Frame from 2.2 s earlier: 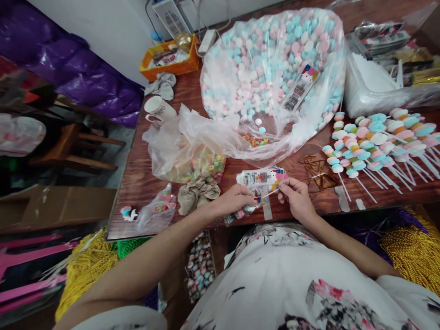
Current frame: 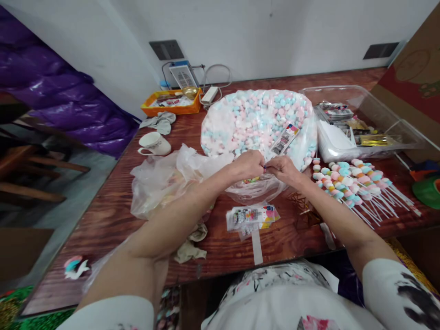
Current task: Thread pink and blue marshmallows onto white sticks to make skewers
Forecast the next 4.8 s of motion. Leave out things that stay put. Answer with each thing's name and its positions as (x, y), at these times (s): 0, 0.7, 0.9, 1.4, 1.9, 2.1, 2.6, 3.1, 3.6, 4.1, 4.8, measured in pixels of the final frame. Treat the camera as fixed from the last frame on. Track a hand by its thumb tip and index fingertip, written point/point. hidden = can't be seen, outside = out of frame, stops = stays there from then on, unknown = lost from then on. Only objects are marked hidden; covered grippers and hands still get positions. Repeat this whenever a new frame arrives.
wrapped marshmallow skewer: (260, 172) (264, 170) (264, 172) (257, 178) (253, 174) (254, 193) (262, 237) (247, 262) (263, 232) (268, 252) (266, 238)
left hand: (259, 170)/(260, 173) (260, 172)/(260, 175) (260, 173)/(260, 177) (256, 178)/(256, 182) (254, 175)/(255, 176) (261, 185)/(259, 188) (272, 224)/(270, 230) (267, 251)/(263, 257) (258, 240)/(262, 241) (266, 255)/(266, 262) (271, 238)/(271, 235)
right hand: (266, 169)/(263, 170) (267, 174)/(260, 170) (267, 176)/(258, 176) (261, 179)/(254, 179) (273, 174)/(265, 164) (277, 187)/(281, 169) (272, 213)/(271, 220) (271, 241)/(265, 241) (269, 234)/(266, 235) (268, 252)/(274, 256) (302, 229)/(301, 232)

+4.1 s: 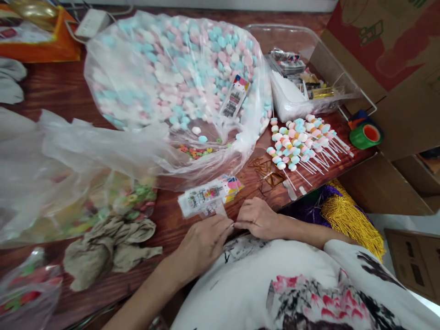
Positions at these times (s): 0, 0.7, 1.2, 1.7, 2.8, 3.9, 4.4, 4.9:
wrapped marshmallow skewer: (232, 226) (228, 214) (232, 204) (223, 208) (219, 252) (203, 198) (126, 272) hidden
gold twist tie: hidden hidden (232, 191) (227, 200) (239, 242) (221, 210) (148, 298) hidden
left hand: (230, 230)/(233, 236) (233, 213)/(234, 209) (239, 202)/(241, 209) (227, 205)/(230, 216) (237, 247)/(237, 250) (207, 212)/(198, 174) (148, 288)/(90, 254) outside/(139, 322)
right hand: (233, 226)/(240, 227) (265, 194)/(265, 197) (244, 202)/(237, 205) (234, 209)/(229, 195) (245, 239)/(242, 240) (212, 201)/(213, 208) (168, 282)/(173, 286) (188, 275)/(186, 280)

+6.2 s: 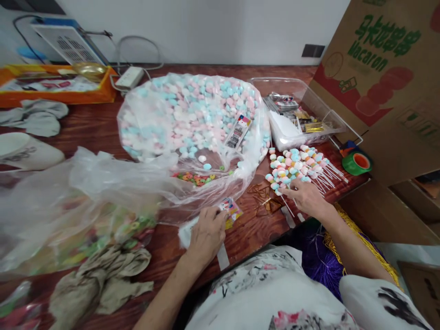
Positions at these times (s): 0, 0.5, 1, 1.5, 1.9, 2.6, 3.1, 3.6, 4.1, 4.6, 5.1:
pastel marshmallow skewer: hidden (288, 198) (255, 233) (255, 227) (245, 220) (241, 232) (238, 235) (228, 244) (230, 243) (226, 237) (210, 259)
printed clear wrapper: (221, 214) (222, 217) (219, 222) (217, 224) (218, 225) (222, 237) (222, 242) (223, 245) (228, 245) (225, 240) (210, 262)
left hand: (224, 218)/(228, 215) (221, 228)/(221, 225) (217, 229)/(217, 235) (216, 231)/(217, 236) (217, 233)/(213, 239) (224, 243)/(225, 243) (229, 250)/(226, 231) (227, 248)/(226, 249) (238, 245)/(235, 247) (231, 250)/(235, 227) (213, 233)/(218, 237)
right hand: (293, 193)/(280, 189) (308, 205)/(305, 203) (263, 232)/(260, 237) (275, 217)/(272, 224) (269, 209)/(267, 218) (262, 216)/(261, 224) (262, 221)/(260, 229) (242, 236)/(240, 243) (235, 240)/(233, 243) (235, 228)/(232, 232) (227, 223)/(219, 213)

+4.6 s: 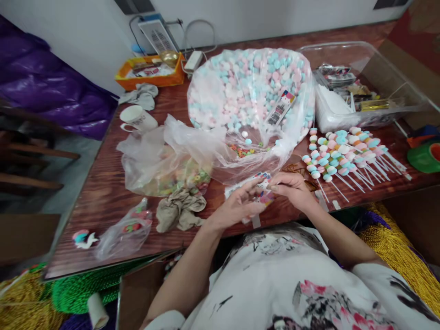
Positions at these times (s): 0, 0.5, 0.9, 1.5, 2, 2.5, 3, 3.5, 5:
pastel marshmallow skewer: (263, 196) (248, 211) (259, 203) (253, 216) (256, 217) (249, 218) (257, 218) (254, 213) (257, 207)
printed clear wrapper: (261, 198) (247, 213) (259, 205) (253, 219) (255, 218) (247, 219) (251, 216) (253, 214) (256, 208)
left hand: (266, 207)/(270, 191) (251, 191)/(254, 196) (254, 192)/(261, 193) (258, 199)/(260, 207) (264, 221)/(260, 229) unknown
right hand: (271, 189)/(268, 193) (263, 185)/(258, 177) (260, 190)/(259, 192) (266, 192)/(256, 188) (265, 212)/(268, 216) (264, 213)/(256, 210) (262, 213)/(263, 217) (297, 183)/(297, 184) (269, 208)/(268, 195)

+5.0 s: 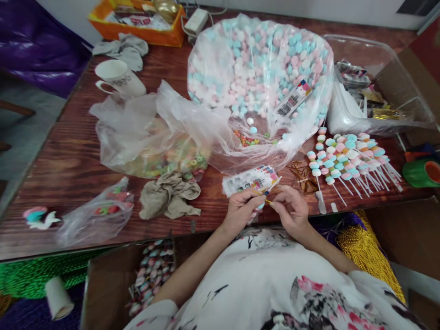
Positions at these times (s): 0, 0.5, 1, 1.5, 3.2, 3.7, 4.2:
pastel marshmallow skewer: (260, 204) (261, 221) (245, 238) (248, 243) (235, 190) (174, 252) hidden
printed clear wrapper: (259, 204) (260, 223) (241, 237) (243, 242) (234, 188) (174, 252) hidden
gold twist tie: (266, 197) (268, 212) (265, 227) (270, 248) (243, 196) (184, 265) hidden
left hand: (266, 198)/(264, 203) (273, 218)/(265, 226) (266, 246)/(265, 244) (267, 259)/(270, 246) (232, 189)/(239, 182) (175, 243)/(185, 238) unknown
right hand: (272, 206)/(274, 192) (272, 217)/(273, 221) (274, 245)/(269, 246) (273, 247)/(272, 247) (247, 199)/(243, 201) (223, 230)/(225, 231) (281, 201)/(280, 205)

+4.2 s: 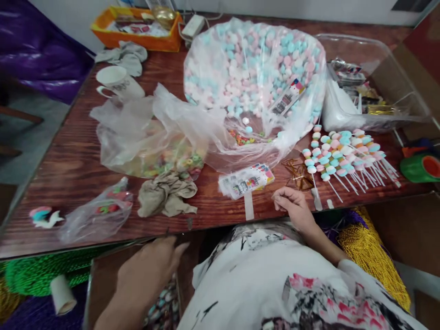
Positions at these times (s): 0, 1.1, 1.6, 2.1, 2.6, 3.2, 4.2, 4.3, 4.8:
pastel marshmallow skewer: (310, 162) (311, 162) (320, 153) (315, 150) (309, 149) (312, 166) (297, 176) (298, 177) (294, 179)
right hand: (276, 197)/(275, 202) (321, 188)/(311, 185) (337, 162)/(329, 158) (327, 138)/(325, 144) (319, 145)/(316, 145) (333, 152)/(328, 152) (327, 153)/(319, 150) (329, 154)/(320, 152) (322, 159)/(318, 162)

